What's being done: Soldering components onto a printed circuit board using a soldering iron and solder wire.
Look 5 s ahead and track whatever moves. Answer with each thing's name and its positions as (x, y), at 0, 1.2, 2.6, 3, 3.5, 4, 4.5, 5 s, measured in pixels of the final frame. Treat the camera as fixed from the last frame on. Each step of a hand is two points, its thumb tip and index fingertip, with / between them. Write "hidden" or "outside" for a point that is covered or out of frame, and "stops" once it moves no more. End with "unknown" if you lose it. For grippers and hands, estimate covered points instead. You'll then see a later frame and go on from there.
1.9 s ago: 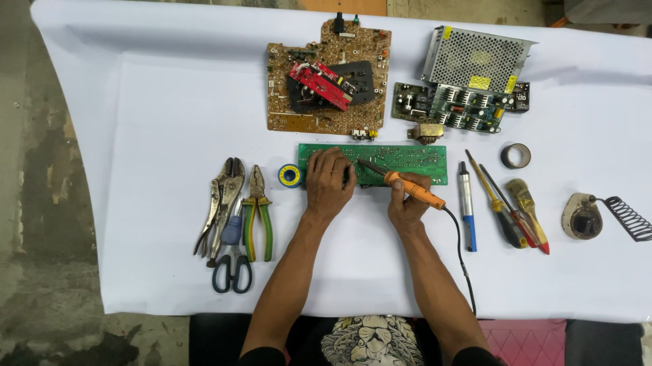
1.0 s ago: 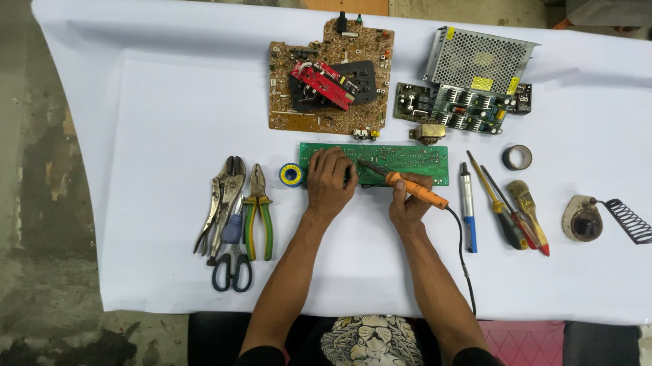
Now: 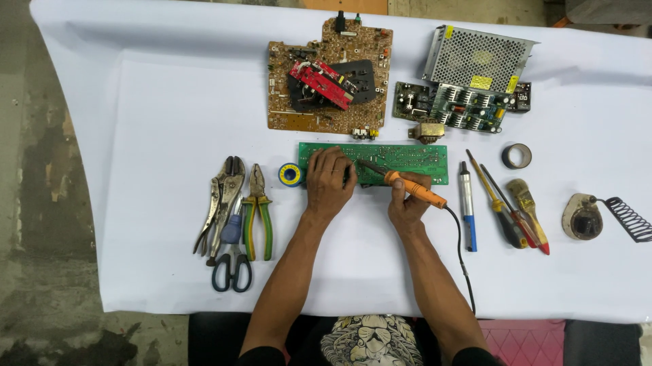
orange soldering iron: (405, 184) (405, 185) (419, 186) stops
thin solder wire: (354, 163) (354, 162) (366, 164) stops
left hand: (352, 164)/(348, 165) (352, 164)/(349, 165) (364, 166)/(361, 167) stops
right hand: (398, 179)/(402, 176) (399, 179)/(402, 176) (413, 180)/(417, 178) stops

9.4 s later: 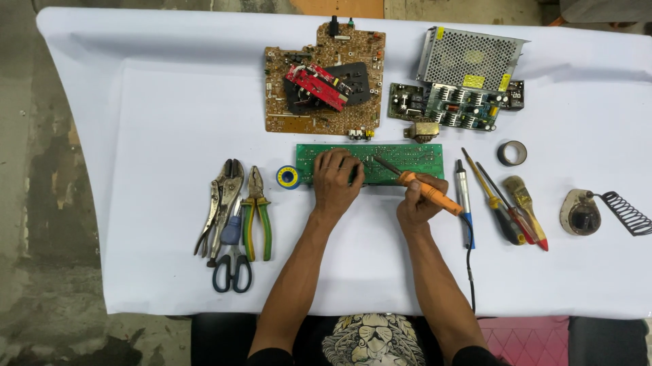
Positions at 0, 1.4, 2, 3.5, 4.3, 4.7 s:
orange soldering iron: (420, 187) (408, 187) (438, 172) (402, 171) (395, 171) (406, 165)
thin solder wire: (364, 162) (364, 161) (368, 162) (381, 168) (375, 168) (382, 166)
left hand: (360, 164)/(357, 163) (359, 164)/(357, 163) (364, 164)/(361, 164) (375, 168)/(379, 166) (370, 166)/(372, 164) (376, 169)/(378, 165)
right hand: (415, 180)/(420, 178) (399, 177)/(405, 176) (441, 167)/(439, 165) (388, 168)/(400, 163) (383, 170)/(396, 165) (394, 164)/(407, 156)

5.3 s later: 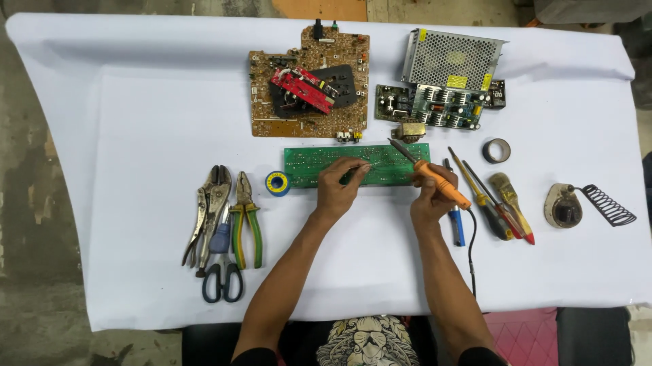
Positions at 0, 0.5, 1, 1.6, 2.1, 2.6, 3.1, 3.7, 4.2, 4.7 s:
orange soldering iron: (432, 176) (432, 185) (428, 191) (421, 196) stops
left hand: (368, 166)/(367, 162) (371, 169)/(368, 169) (369, 169)/(363, 169) stops
right hand: (431, 176)/(431, 164) (438, 187)/(431, 175) (429, 192)/(424, 183) (423, 197)/(419, 190) (420, 194)/(418, 188) (418, 194)/(416, 189) stops

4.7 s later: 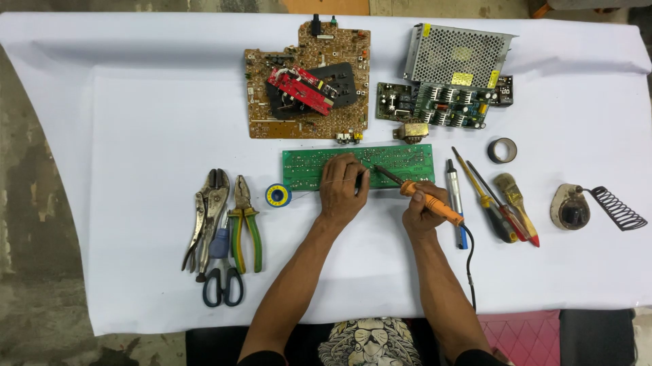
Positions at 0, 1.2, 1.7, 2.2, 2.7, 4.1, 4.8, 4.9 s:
orange soldering iron: (420, 195) (420, 196) (425, 197) (422, 196) (424, 197) (422, 195) (411, 162) (414, 166)
thin solder wire: (370, 169) (370, 169) (370, 168) (371, 169) (371, 169) (370, 167) (352, 160) (352, 160)
left hand: (367, 169)/(361, 172) (369, 170)/(363, 172) (368, 169)/(362, 171) (367, 169)/(362, 171) (368, 171)/(363, 172) (367, 169)/(362, 170) (350, 161)/(346, 163) (350, 161)/(346, 163)
right hand: (419, 191)/(418, 189) (419, 193)/(418, 190) (425, 194)/(423, 190) (422, 192)/(421, 189) (425, 193)/(422, 191) (420, 191)/(421, 188) (413, 157)/(404, 152) (418, 161)/(410, 156)

